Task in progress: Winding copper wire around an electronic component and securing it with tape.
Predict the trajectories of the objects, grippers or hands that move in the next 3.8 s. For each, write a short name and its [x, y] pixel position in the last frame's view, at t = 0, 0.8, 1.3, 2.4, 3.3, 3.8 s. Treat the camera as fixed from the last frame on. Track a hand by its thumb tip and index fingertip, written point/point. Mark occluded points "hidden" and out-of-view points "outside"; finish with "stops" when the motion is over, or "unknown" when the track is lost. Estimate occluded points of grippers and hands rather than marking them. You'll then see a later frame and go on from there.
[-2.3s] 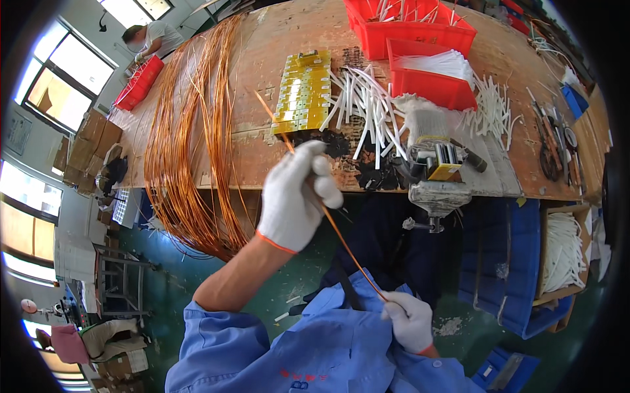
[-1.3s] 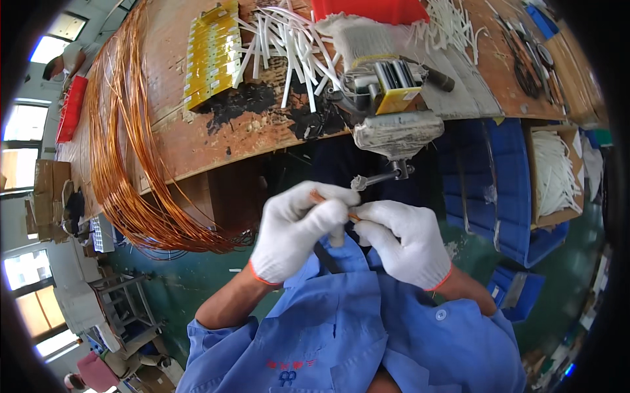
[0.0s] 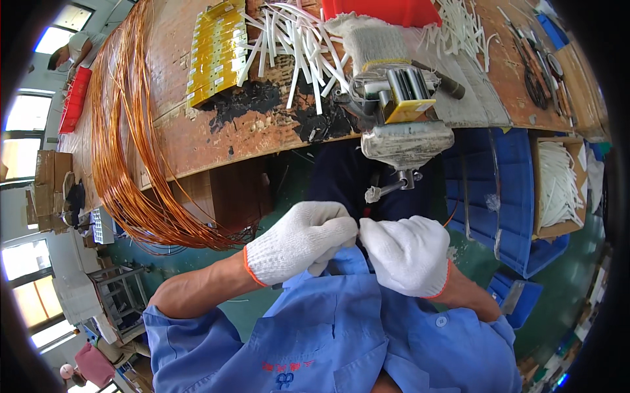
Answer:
copper wire strand bundle: [357, 226] [405, 217] [371, 236] hidden [379, 246] [372, 242]
long white insulating sleeve: hidden [278, 123] [339, 215] [314, 293] [360, 244] [361, 239]
left hand: [353, 224]/[345, 245] [288, 105]/[293, 96] [368, 225]/[355, 251] [369, 226]/[364, 242] [358, 257]/[378, 216] [357, 251]/[376, 213]
right hand: [373, 239]/[364, 221] [416, 231]/[408, 217] [381, 245]/[380, 229] [380, 243]/[378, 228] [385, 258]/[388, 243] [382, 257]/[382, 238]

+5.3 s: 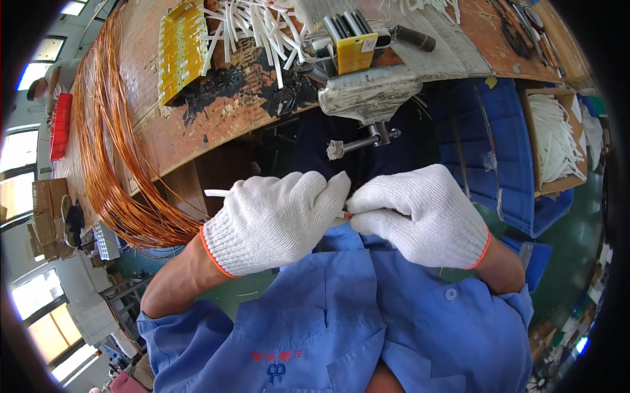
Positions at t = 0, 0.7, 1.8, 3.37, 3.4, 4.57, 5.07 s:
copper wire strand bundle: [348, 215] [349, 216] [404, 216] [336, 60] [337, 60] [417, 49] [410, 34]
long white insulating sleeve: [219, 194] [216, 200] [264, 177] [341, 177] [341, 164] [359, 142] [360, 137]
left hand: [330, 222]/[335, 180] [322, 225]/[329, 191] [353, 221]/[350, 206] [329, 91]/[327, 81] [330, 92]/[328, 82] [344, 114]/[338, 77] [339, 89]/[330, 59]
right hand: [357, 225]/[354, 209] [346, 230]/[341, 182] [407, 227]/[406, 212] [397, 69]/[387, 51] [395, 76]/[389, 56] outside outside

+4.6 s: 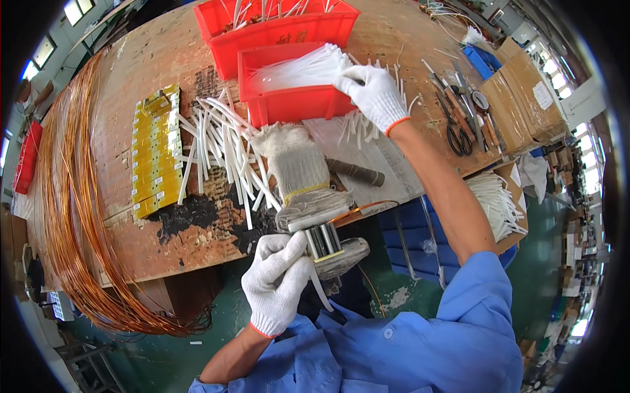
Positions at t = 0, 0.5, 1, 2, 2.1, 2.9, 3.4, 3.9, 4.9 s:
copper wire strand bundle: [369, 205] [366, 201] [367, 204] [361, 208] [367, 232] [313, 228] [332, 243] [349, 257] hidden
long white insulating sleeve: [319, 288] [319, 295] [316, 301] [313, 290] [315, 291] [296, 257] [302, 261] [307, 264] [306, 273]
left hand: [306, 262]/[303, 235] [304, 246]/[298, 219] [301, 245]/[295, 217] [320, 243]/[304, 217] [319, 242]/[304, 217] [333, 256]/[259, 217] [331, 247]/[298, 214] [323, 245]/[311, 215] [338, 247]/[311, 220]
right hand: [340, 80]/[343, 78] [329, 67]/[331, 61] [514, 208]/[498, 197] [381, 226]/[375, 200] [384, 247]/[383, 238] [334, 209]/[345, 208] [309, 300]/[310, 281] [367, 294]/[373, 290] [296, 241]/[293, 220]

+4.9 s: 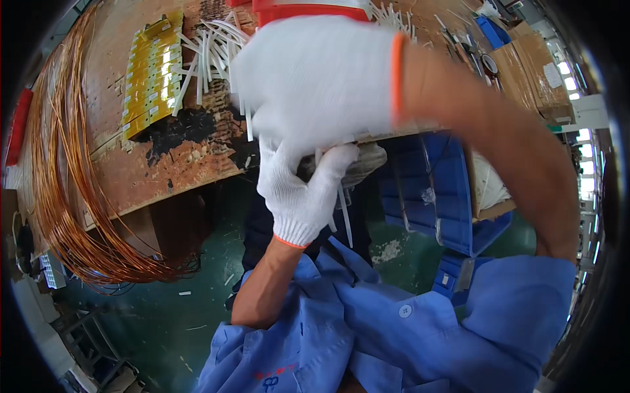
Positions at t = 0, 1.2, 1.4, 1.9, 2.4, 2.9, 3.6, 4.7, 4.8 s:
left hand: [348, 159]/[319, 128] [365, 152]/[336, 124] [366, 153]/[332, 116] [366, 153]/[336, 121] [356, 144]/[319, 112] [363, 153]/[334, 115] [370, 153]/[329, 118] [358, 147]/[306, 120] [364, 155]/[313, 123]
right hand: [306, 135]/[304, 112] [292, 131]/[290, 111] [370, 138]/[381, 135] [293, 104]/[299, 87] [328, 229]/[327, 200] [388, 181]/[392, 179] [389, 193]/[394, 185] [353, 122]/[353, 120] [383, 177]/[386, 171]

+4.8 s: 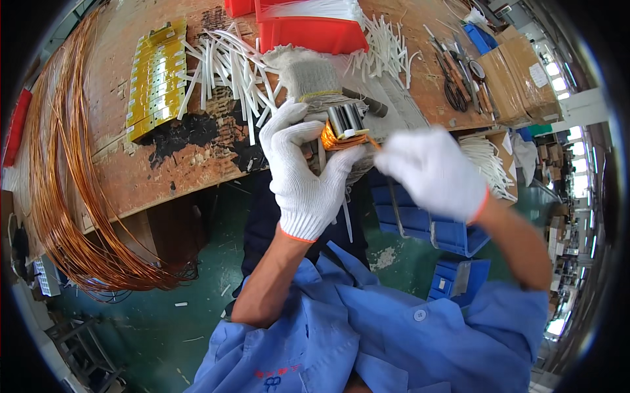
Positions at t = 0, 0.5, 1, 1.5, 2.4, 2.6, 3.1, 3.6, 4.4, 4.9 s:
left hand: [361, 155]/[315, 126] [340, 147]/[297, 126] [336, 155]/[294, 133] [352, 156]/[315, 123] [340, 155]/[304, 125] [339, 157]/[301, 127] [354, 162]/[323, 119] [352, 155]/[312, 110] [365, 162]/[331, 112] [357, 151]/[317, 113]
right hand: [379, 173]/[382, 169] [320, 107]/[326, 101] [286, 163]/[288, 147] [347, 234]/[349, 212] [333, 206]/[330, 180] [299, 148]/[310, 136] [373, 219]/[374, 204] [367, 126]/[377, 133] [392, 201]/[391, 190] [342, 109]/[364, 114]

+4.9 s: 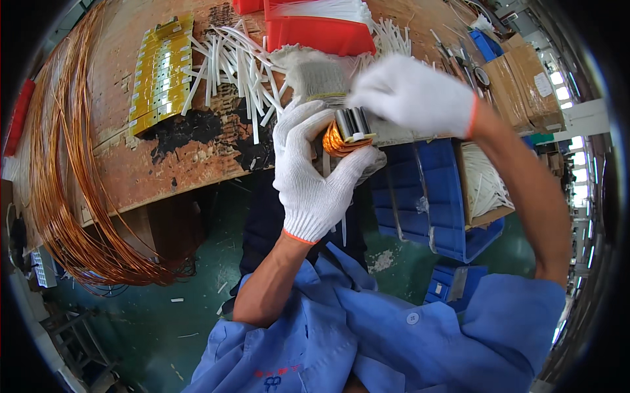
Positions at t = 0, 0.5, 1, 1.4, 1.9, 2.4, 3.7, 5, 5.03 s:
copper wire strand bundle: [338, 145] [340, 146] [343, 147] [339, 148] [336, 149] [344, 145] [388, 156] [341, 147] [341, 147]
short white insulating sleeve: [447, 88] [447, 88] [447, 88] [447, 88] [447, 88] [451, 152] [442, 248] hidden hidden
left hand: [368, 156]/[332, 116] [369, 167]/[330, 123] [364, 153]/[339, 117] [362, 237]/[396, 216] [369, 254]/[397, 244] [384, 239]/[403, 231] [379, 236]/[410, 226] [348, 164]/[358, 136] [349, 164]/[359, 136]
right hand: [356, 113]/[378, 120] [322, 162]/[317, 137] [394, 187]/[403, 183] [385, 282]/[371, 285] [445, 127]/[451, 119] [435, 172]/[433, 158] [426, 266]/[435, 250] [400, 276]/[384, 271] [397, 280]/[380, 278]

